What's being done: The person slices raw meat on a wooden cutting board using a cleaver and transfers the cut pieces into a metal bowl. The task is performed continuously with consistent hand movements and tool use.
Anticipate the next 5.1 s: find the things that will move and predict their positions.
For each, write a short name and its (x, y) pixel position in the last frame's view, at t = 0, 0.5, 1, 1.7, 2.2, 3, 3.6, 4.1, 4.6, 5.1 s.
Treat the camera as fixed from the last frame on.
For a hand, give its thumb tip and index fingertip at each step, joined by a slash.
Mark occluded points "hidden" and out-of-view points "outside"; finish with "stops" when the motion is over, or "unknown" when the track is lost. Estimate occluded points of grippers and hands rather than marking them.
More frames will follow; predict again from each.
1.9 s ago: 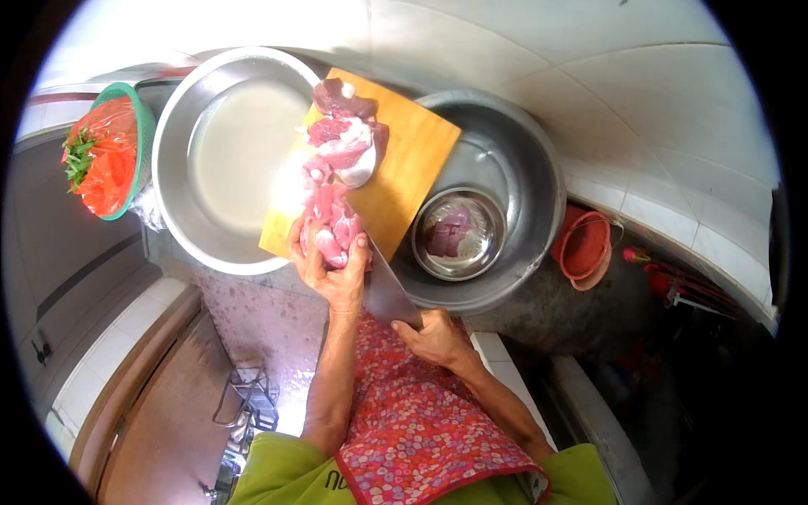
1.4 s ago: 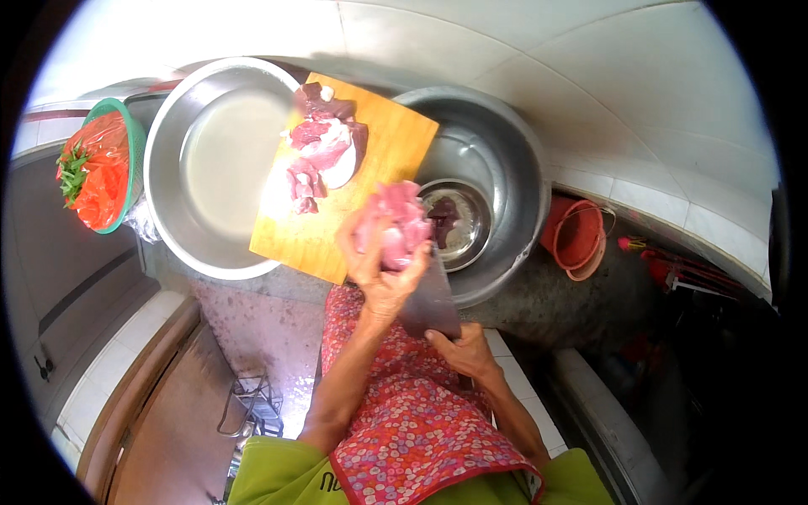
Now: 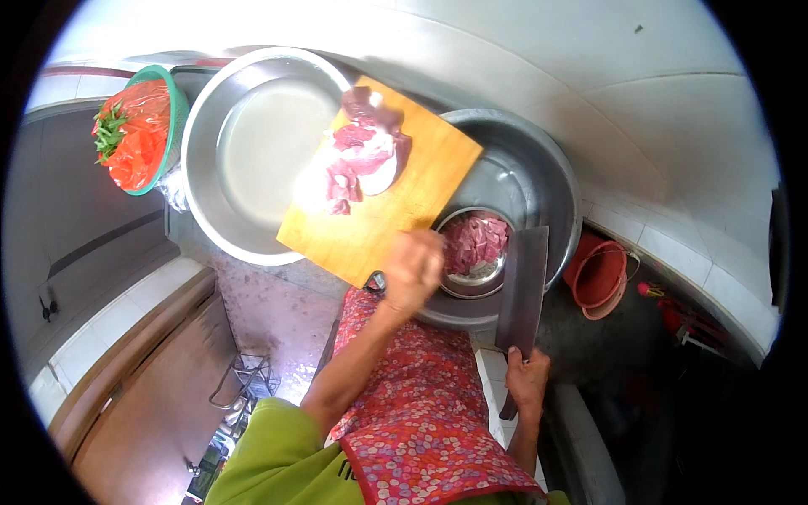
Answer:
steel cleaver: (524, 290) (473, 279) (537, 285) (533, 294) (510, 271) (418, 252) (406, 247) (363, 182) (358, 178) (379, 194)
small handful of sliced meat: (340, 187) (342, 184) (345, 182) (478, 254) hidden hidden hidden hidden hidden hidden
pink meat chunk with white fat: (369, 154) (369, 154) (369, 154) (369, 154) (372, 139) (343, 230) (356, 230) (366, 225) (362, 222) (369, 236)
left hand: (437, 250)/(434, 235) (354, 183)/(352, 168) (352, 187)/(350, 168) (484, 267)/(486, 254) (394, 164)/(389, 138) (358, 250)/(356, 229) (383, 248)/(374, 218) (387, 238)/(390, 208) (382, 230)/(384, 208) (385, 232)/(388, 218)
right hand: (512, 347)/(512, 353) (476, 342)/(477, 348) (515, 341)/(508, 350) (510, 349)/(505, 353) (498, 334)/(497, 336) (463, 314)/(469, 317) (452, 311)/(461, 314) (406, 251)/(412, 252) (400, 246)/(406, 245) (415, 264)/(422, 261)

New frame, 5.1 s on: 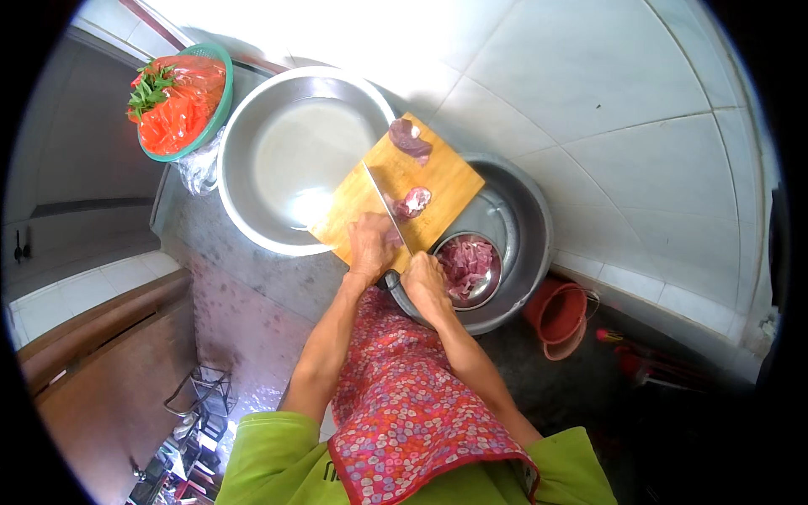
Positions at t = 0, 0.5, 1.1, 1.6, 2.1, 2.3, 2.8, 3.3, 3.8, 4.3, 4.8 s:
steel cleaver: (388, 208) (435, 221) (416, 232) (414, 227) (405, 223) (380, 188) (396, 217) (399, 223) (390, 202) (424, 266) (399, 253)
pink meat chunk with white fat: (383, 234) (354, 226) (367, 230) (368, 228) (354, 233) (354, 229) (357, 230) (356, 228) (356, 226) (362, 230) (365, 227)
left hand: (389, 239)/(395, 226) (385, 221)/(388, 201) (364, 214)/(368, 205) (380, 216)/(378, 208) (385, 216)/(386, 209) (384, 214)/(384, 207) (376, 202)/(377, 195) (381, 214)/(381, 209) (380, 206)/(382, 199) (409, 150)/(411, 146) (371, 246)/(374, 227)
right hand: (410, 269)/(415, 269) (444, 276)/(449, 286) (434, 292)/(438, 299) (448, 279)/(453, 287) (430, 278)/(435, 284) (408, 246)/(415, 252) (416, 272)/(421, 276) (416, 276)/(422, 282) (409, 261)/(415, 266) (447, 318)/(450, 321) (424, 308)/(427, 311)

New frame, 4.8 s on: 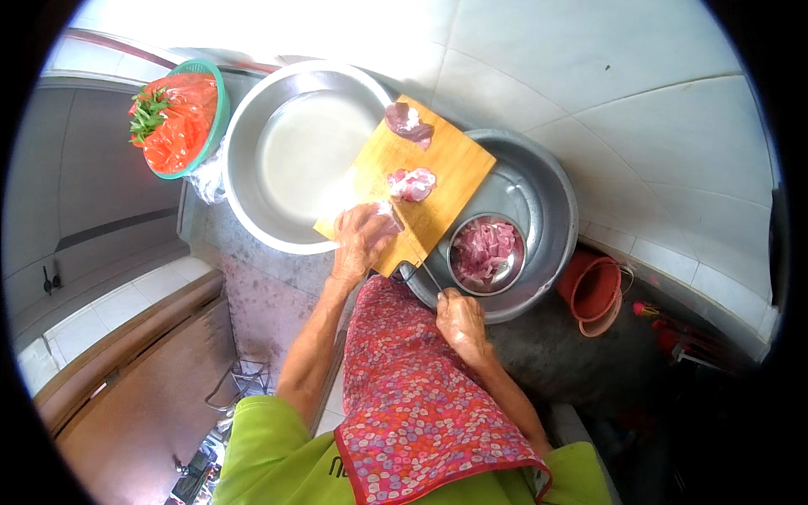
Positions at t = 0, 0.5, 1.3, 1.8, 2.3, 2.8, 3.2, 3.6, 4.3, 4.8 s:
steel cleaver: (414, 242) (407, 244) (377, 204) (417, 193) (408, 232) (401, 214) (399, 215) (397, 233) (370, 201) (374, 206)
pink meat chunk with white fat: (375, 220) (373, 224) (372, 219) (376, 217) (376, 225) (340, 206) (371, 214) stops
left hand: (384, 238)/(385, 218) (389, 231)/(389, 211) (387, 219)/(386, 205) (382, 216)/(376, 201) (395, 232)/(390, 208) (354, 212)/(345, 194) (387, 222)/(373, 200) (391, 224)/(381, 206) stops
right hand: (442, 299)/(447, 301) (443, 307)/(448, 305) (414, 261)/(415, 260) (448, 255)/(454, 261) (449, 283)/(452, 281) (442, 262)/(446, 263) (449, 268)/(452, 268) (445, 291)/(449, 291) (419, 262)/(423, 262) (420, 260)/(422, 261)

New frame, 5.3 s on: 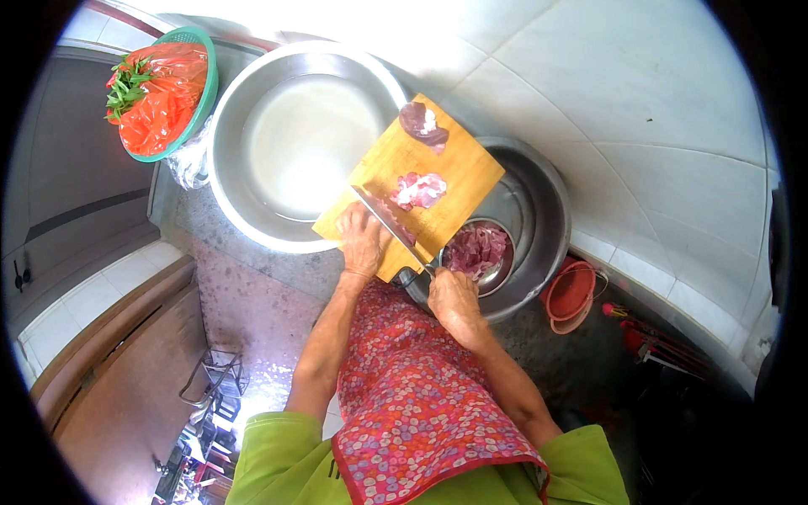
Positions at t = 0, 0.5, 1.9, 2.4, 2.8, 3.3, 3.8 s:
steel cleaver: (388, 226) (389, 229) (400, 217) (361, 198) (364, 195) (372, 208) (386, 231)
right hand: (434, 283)/(437, 283) (429, 286)/(430, 282) (436, 284)/(441, 288) (409, 269)/(409, 265) (407, 267)/(410, 261) (413, 269)/(417, 267) (421, 299)/(426, 297)

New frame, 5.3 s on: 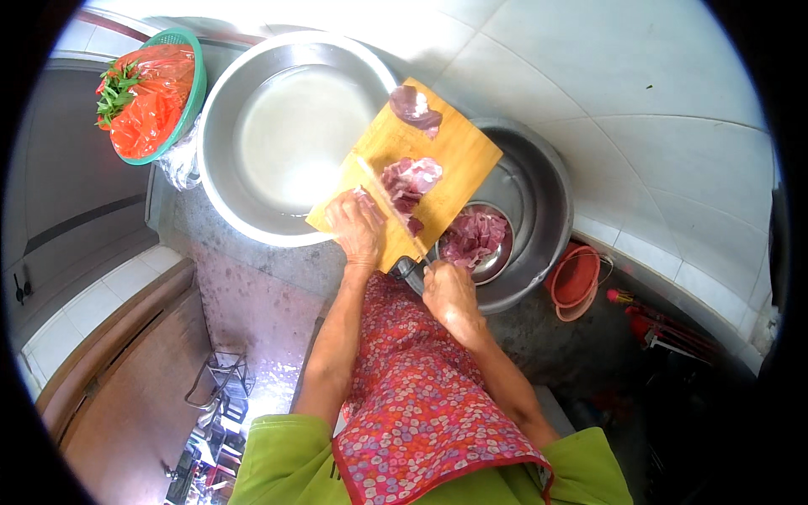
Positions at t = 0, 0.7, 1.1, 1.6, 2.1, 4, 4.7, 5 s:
steel cleaver: (391, 207) (378, 232) (380, 230) (402, 207) (372, 228) (401, 206) (404, 205) (393, 218)
right hand: (427, 276)/(431, 279) (418, 297)/(421, 291) (413, 288)/(416, 286) (424, 277)/(429, 280) (413, 292)/(416, 288) (424, 263)/(433, 275) (439, 261)/(444, 267) (430, 277)/(433, 281)

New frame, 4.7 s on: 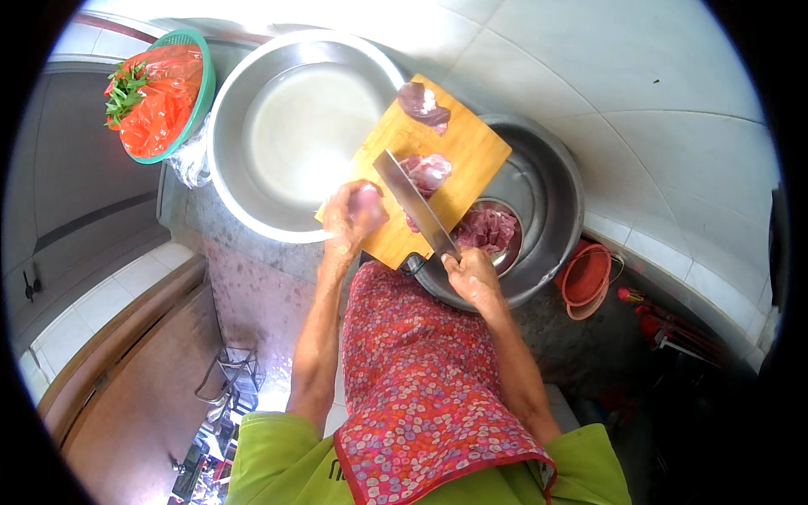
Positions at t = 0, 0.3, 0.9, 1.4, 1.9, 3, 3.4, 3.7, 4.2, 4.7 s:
steel cleaver: (413, 202) (401, 215) (387, 229) (390, 224) (405, 206) (368, 208) (390, 215) (380, 220) (378, 216) (411, 208)
pink meat chunk with white fat: (366, 205) (366, 202) (361, 209) (365, 208) (367, 206) (354, 212) (360, 214) (354, 217) (355, 215) (364, 215)
left hand: (370, 208)/(364, 189) (368, 204)/(362, 187) (376, 208)/(370, 190) (376, 206)/(368, 190) (373, 209)/(367, 194) (371, 212)/(363, 195) (366, 214)/(363, 199) (365, 217)/(362, 199) (364, 215)/(364, 194) (378, 232)/(373, 216)
right hand: (448, 257)/(453, 264) (439, 273)/(442, 278) (432, 296)/(437, 293) (429, 288)/(432, 285) (439, 265)/(443, 267) (416, 259)/(416, 260) (446, 265)/(447, 267) (438, 272)/(439, 273) (429, 265)/(428, 267) (445, 269)/(449, 275)

